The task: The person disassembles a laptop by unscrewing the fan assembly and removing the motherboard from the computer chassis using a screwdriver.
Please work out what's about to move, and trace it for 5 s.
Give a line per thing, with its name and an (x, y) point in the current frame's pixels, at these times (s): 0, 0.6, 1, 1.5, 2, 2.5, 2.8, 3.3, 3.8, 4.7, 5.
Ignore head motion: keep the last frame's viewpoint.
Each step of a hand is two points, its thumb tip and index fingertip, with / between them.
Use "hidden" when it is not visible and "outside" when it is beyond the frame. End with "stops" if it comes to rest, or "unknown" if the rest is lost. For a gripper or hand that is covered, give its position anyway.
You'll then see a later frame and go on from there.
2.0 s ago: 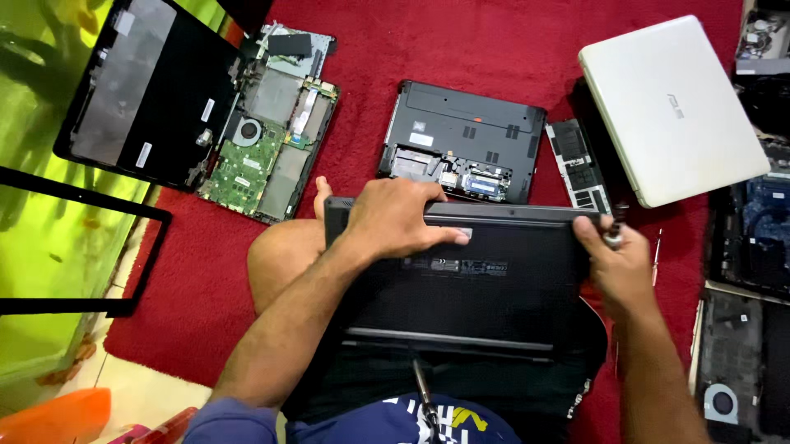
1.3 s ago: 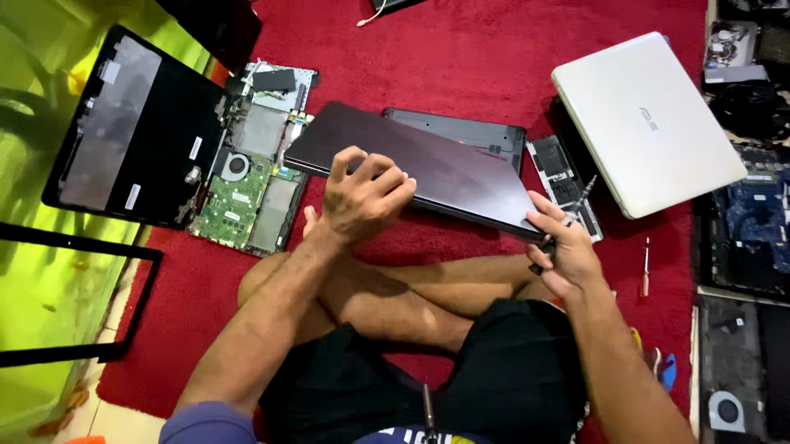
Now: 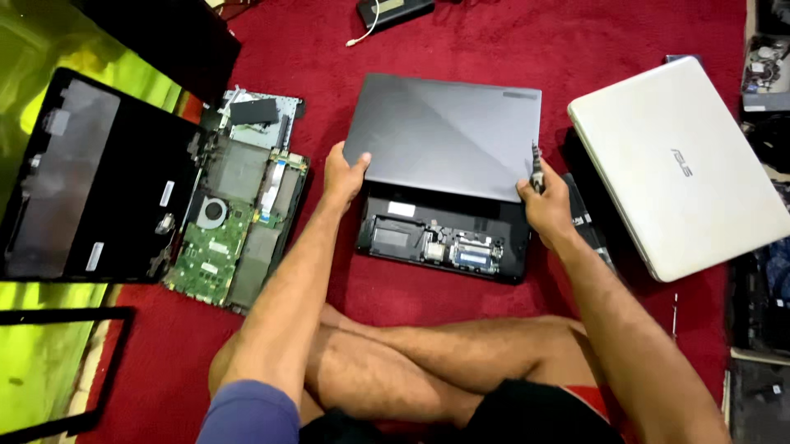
closed dark gray laptop: (444, 136) (461, 94) (458, 101) (525, 145) stops
open black laptop with exposed motherboard: (197, 212) (197, 212) (197, 212) (197, 212) (195, 216) (203, 184) (319, 157) (429, 189) (434, 186) (428, 188) (428, 188)
black and silver screwdriver: (537, 173) (534, 137) (537, 148) (401, 196) (314, 167) (353, 160) (479, 187) (536, 249) (533, 247) (478, 232) (474, 228)
left hand: (371, 156)/(353, 144) (391, 124)/(372, 103) (389, 152)/(366, 134) (201, 270)/(186, 258) (205, 286)/(195, 285) (193, 255)/(171, 246) (265, 207)/(253, 190) (346, 216)/(339, 207) (356, 205)/(353, 190) (437, 267)/(443, 265) (437, 268)/(442, 266)
right hand: (519, 181)/(532, 154) (507, 158)/(534, 121) (519, 161)/(533, 142) (389, 211)/(391, 205) (312, 178)/(308, 149) (334, 185)/(341, 152) (452, 219)/(470, 187) (512, 284)/(545, 250) (513, 281)/(540, 250) (486, 231)/(489, 223) (480, 230)/(481, 222)

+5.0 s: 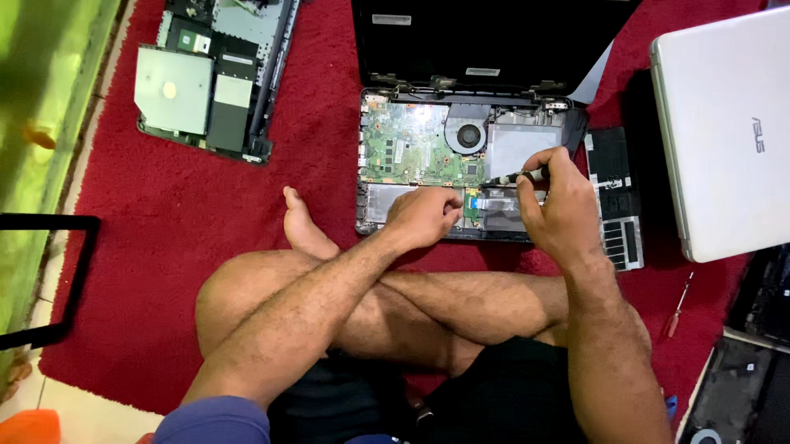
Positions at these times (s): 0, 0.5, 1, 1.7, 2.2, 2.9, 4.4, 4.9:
black and silver screwdriver: (518, 178) (516, 177) (513, 178) (502, 182) (488, 186) (498, 181) (521, 172) (523, 161)
left hand: (460, 216)/(464, 214) (458, 232)/(460, 218) (450, 243)/(454, 224) (453, 242)/(452, 226) (451, 245)/(448, 225) (461, 222)/(455, 224) (462, 177)/(462, 177) (435, 146)/(436, 166)
right hand: (524, 181)/(529, 171) (523, 180)/(528, 170) (518, 179)/(521, 173) (507, 185)/(511, 179) (498, 188)/(506, 192) (508, 181)/(508, 172) (525, 171)/(535, 161) (544, 175)/(528, 145)

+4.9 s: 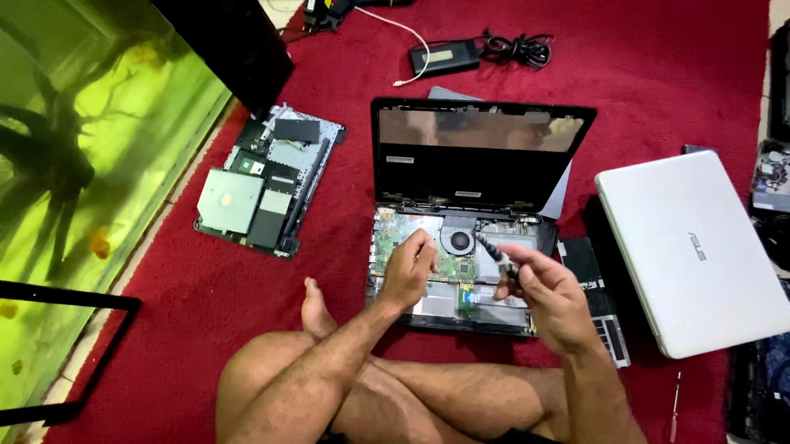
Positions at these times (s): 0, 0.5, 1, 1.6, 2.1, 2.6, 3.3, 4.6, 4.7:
left hand: (433, 245)/(435, 262) (403, 204)/(409, 200) (294, 168)/(293, 169) (265, 150)/(265, 147) (305, 145)/(305, 141) (453, 232)/(453, 226) (456, 265)/(458, 262) (470, 263)/(463, 261) (470, 261)/(463, 261)
right hand: (518, 269)/(505, 247) (521, 259)/(514, 243) (519, 258)/(509, 244) (505, 261)/(502, 242) (507, 251)/(515, 251) (507, 256)/(513, 256) (501, 258)/(507, 259) (514, 274)/(504, 268) (515, 274)/(506, 269)

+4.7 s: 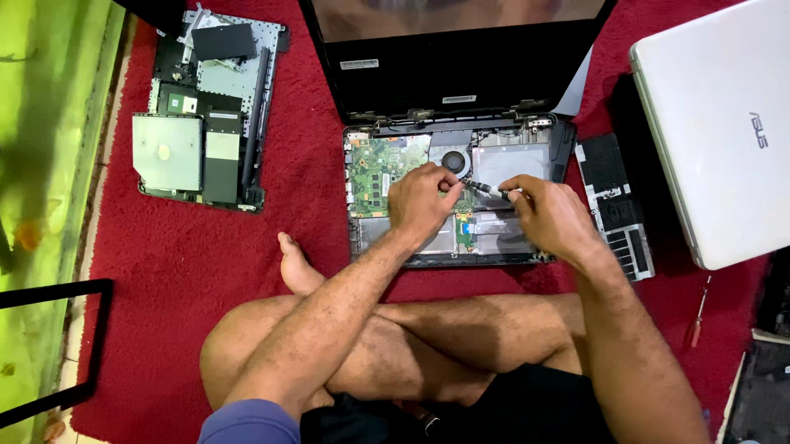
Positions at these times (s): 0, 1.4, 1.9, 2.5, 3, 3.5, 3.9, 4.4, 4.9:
black and silver screwdriver: (490, 190) (509, 177) (524, 156) (524, 158) (525, 159) (461, 197) (470, 181) (462, 181) (474, 172)
left hand: (462, 187)/(453, 189) (463, 180)/(457, 176) (473, 186)/(474, 182) (469, 182)/(470, 175) (461, 167)/(459, 160) (453, 204)/(455, 188) (449, 193)/(456, 174) (445, 191)/(451, 177) (448, 183)/(451, 175)
right hand: (516, 200)/(504, 194) (532, 188)/(520, 179) (538, 167)/(541, 154) (535, 167)/(539, 152) (537, 168)/(537, 151) (477, 206)/(470, 184) (481, 172)/(481, 169) (475, 167)/(480, 167) (481, 170)/(475, 162)

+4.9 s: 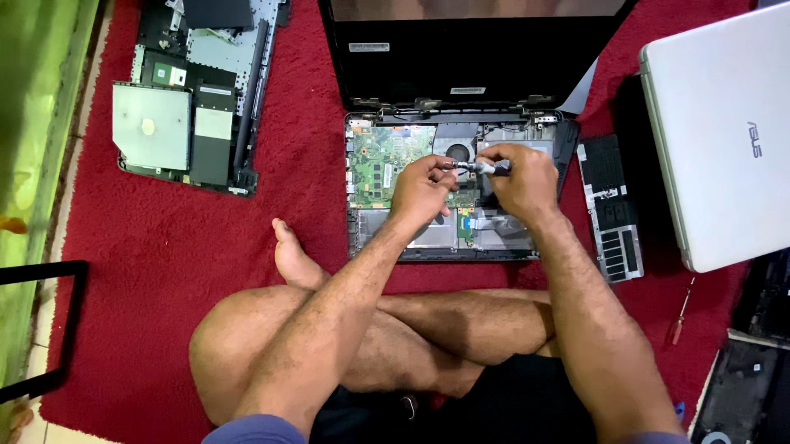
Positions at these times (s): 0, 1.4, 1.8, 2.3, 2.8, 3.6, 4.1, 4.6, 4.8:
black and silver screwdriver: (479, 166) (515, 146) (512, 146) (488, 136) (480, 139) (490, 134) (488, 136) (493, 134) (494, 134)
left hand: (453, 176)/(456, 168) (476, 181)/(478, 176) (476, 180)/(477, 175) (476, 185)/(476, 176) (471, 176)/(469, 172) (459, 159)/(463, 156) (457, 166)/(463, 150) stops
right hand: (486, 165)/(481, 156) (520, 142)/(525, 142) (520, 142)/(524, 144) (496, 137)/(498, 132) (488, 124)/(498, 128) (503, 140)/(493, 125) (499, 138)/(489, 132) (490, 152)/(496, 123) (501, 149)/(496, 127)

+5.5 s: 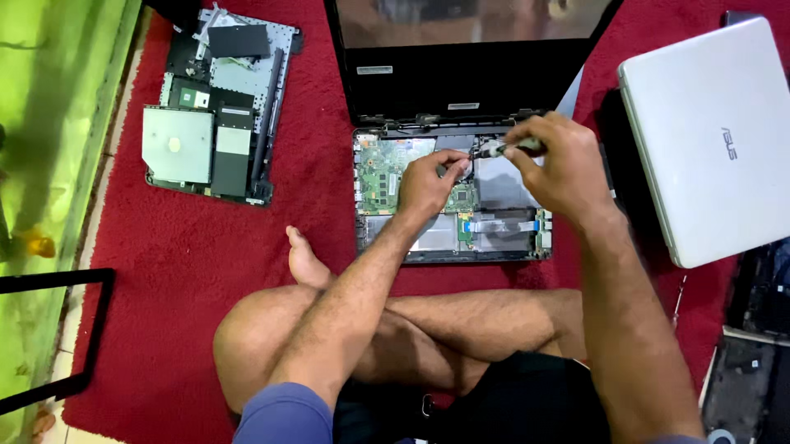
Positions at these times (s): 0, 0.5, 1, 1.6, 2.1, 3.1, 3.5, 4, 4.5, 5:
black and silver screwdriver: (507, 147) (505, 174) (499, 175) (494, 171) (493, 171) (483, 167) (485, 165) (485, 163) (498, 166) (506, 173)
left hand: (465, 163)/(470, 159) (451, 154)/(449, 163) (467, 170)/(468, 176) (483, 204)/(478, 201) (487, 206)/(483, 202) (488, 207)/(483, 205) (482, 210)/(480, 206) (485, 208)/(483, 207) (480, 204)/(476, 202) (447, 174)/(446, 175)
right hand: (510, 155)/(508, 144) (509, 170)/(509, 171) (504, 171)/(507, 172) (501, 171)/(502, 169) (500, 170)/(502, 168) (486, 166)/(475, 159) (489, 165)/(487, 161) (498, 169)/(482, 164) (498, 173)/(496, 160) (514, 175)/(513, 170)

